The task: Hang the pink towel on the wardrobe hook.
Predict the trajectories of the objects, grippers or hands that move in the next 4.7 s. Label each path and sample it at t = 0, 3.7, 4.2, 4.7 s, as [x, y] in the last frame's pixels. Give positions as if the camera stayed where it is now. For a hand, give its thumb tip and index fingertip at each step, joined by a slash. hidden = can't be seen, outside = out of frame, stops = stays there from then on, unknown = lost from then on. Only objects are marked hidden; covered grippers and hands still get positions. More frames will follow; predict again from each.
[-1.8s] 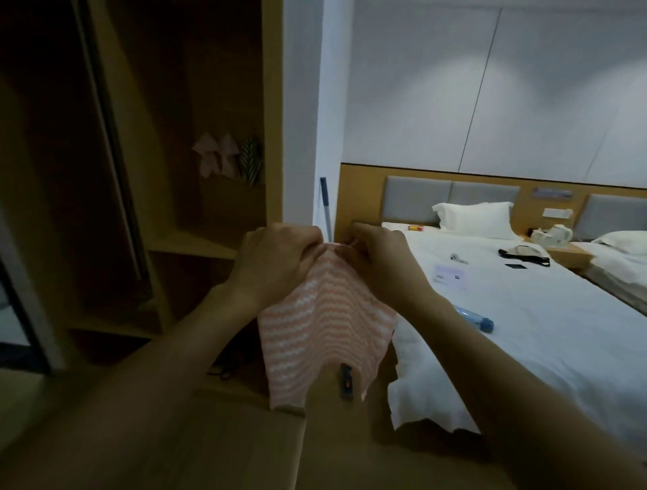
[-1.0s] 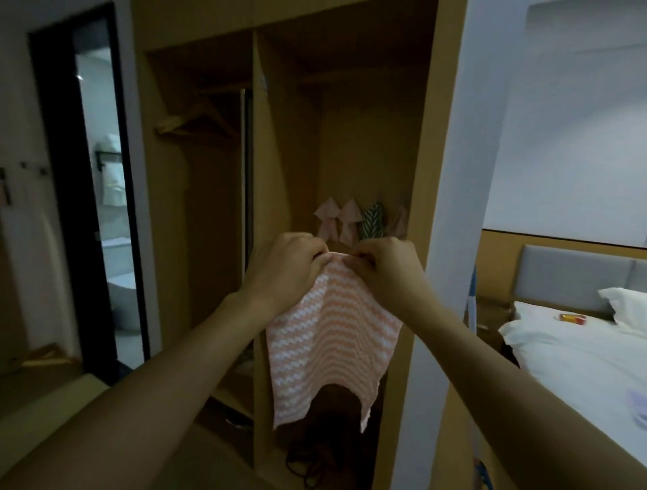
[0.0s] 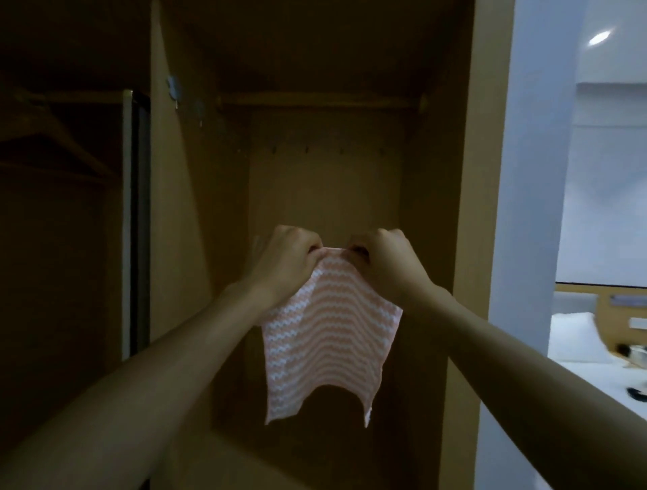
pink striped towel: [329, 331] [366, 194] [335, 220] [335, 220]
left hand: [327, 245]/[320, 252] [368, 200]/[364, 192] [344, 271]/[342, 257] [333, 361]/[336, 335]

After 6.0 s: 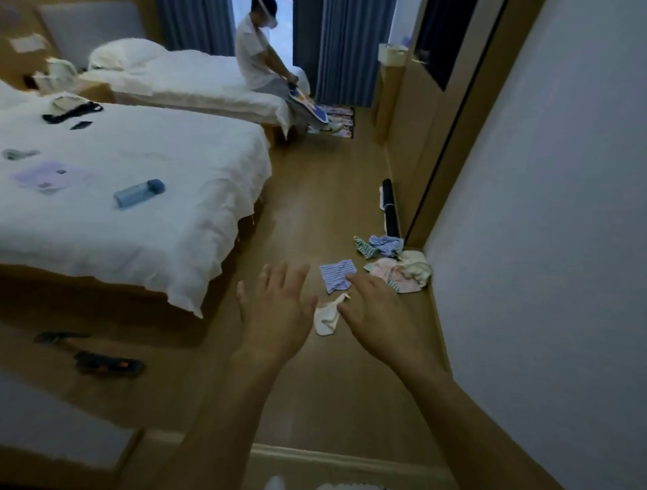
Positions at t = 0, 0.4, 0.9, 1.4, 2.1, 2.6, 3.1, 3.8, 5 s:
left hand: [313, 287]/[305, 256] [338, 258]/[338, 236] [375, 240]/[373, 222] [409, 227]/[403, 214] [402, 210]/[398, 204] [389, 228]/[383, 225] [384, 261]/[380, 257] [391, 287]/[386, 283] [388, 269]/[386, 270]
right hand: [339, 300]/[347, 271] [363, 278]/[373, 259] [396, 257]/[406, 246] [427, 232]/[429, 233] [419, 210]/[423, 211] [411, 228]/[415, 231] [398, 260]/[401, 263] [398, 273]/[398, 274] [400, 266]/[398, 265]

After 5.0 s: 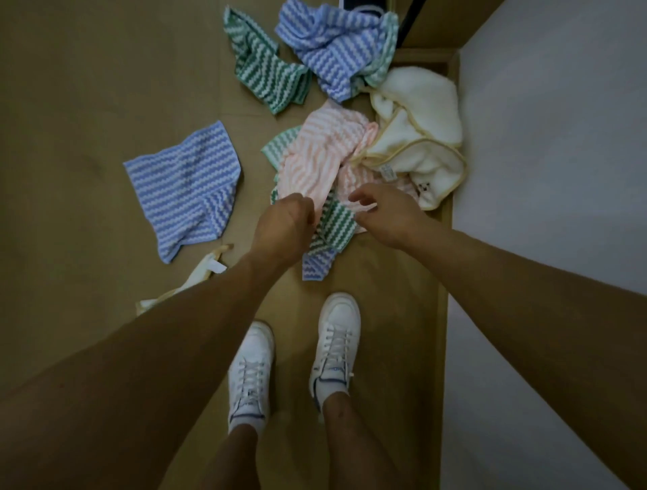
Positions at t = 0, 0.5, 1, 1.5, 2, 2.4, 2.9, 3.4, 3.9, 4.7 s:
pink striped towel: [315, 162] [330, 110] hidden hidden hidden hidden hidden hidden hidden hidden
left hand: [310, 217]/[307, 217] outside unknown
right hand: [353, 211]/[349, 194] outside unknown

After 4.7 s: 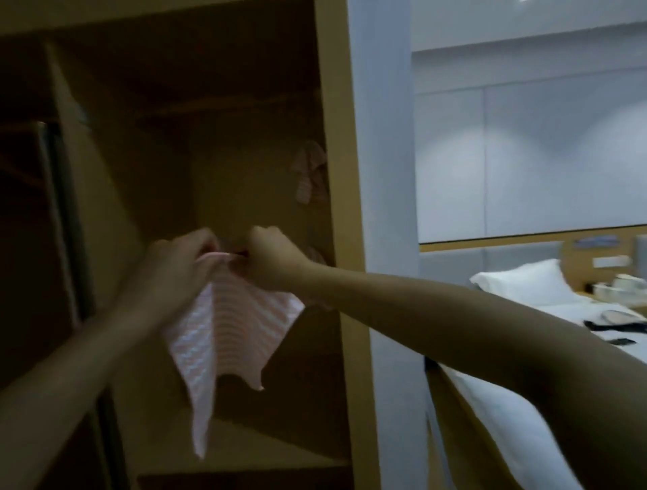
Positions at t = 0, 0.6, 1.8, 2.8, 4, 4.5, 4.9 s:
pink striped towel: [231, 328] [207, 292] [200, 272] [270, 197] [267, 183] [252, 184] [252, 184]
left hand: [225, 253]/[219, 257] [222, 241]/[215, 243] [223, 231]/[219, 233] [259, 157]/[261, 164] [266, 171]/[259, 171] [250, 209]/[247, 202] [234, 258]/[235, 248]
right hand: [232, 259]/[242, 266] [234, 245]/[238, 253] [222, 234]/[232, 243] [272, 158]/[273, 158] [277, 165]/[284, 168] [268, 199]/[274, 193] [240, 252]/[248, 247]

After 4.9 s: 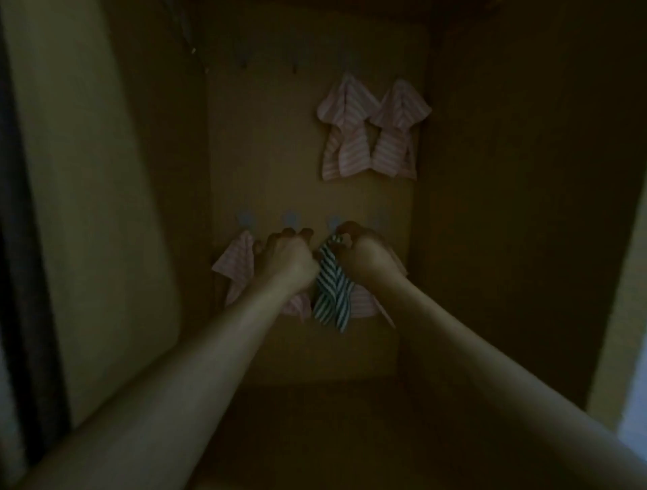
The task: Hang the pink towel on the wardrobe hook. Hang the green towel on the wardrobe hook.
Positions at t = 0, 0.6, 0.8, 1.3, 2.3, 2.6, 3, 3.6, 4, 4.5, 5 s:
left hand: [318, 249]/[309, 232] [382, 465]/[367, 402] outside unknown
right hand: [333, 240]/[338, 232] outside/[437, 435] outside unknown

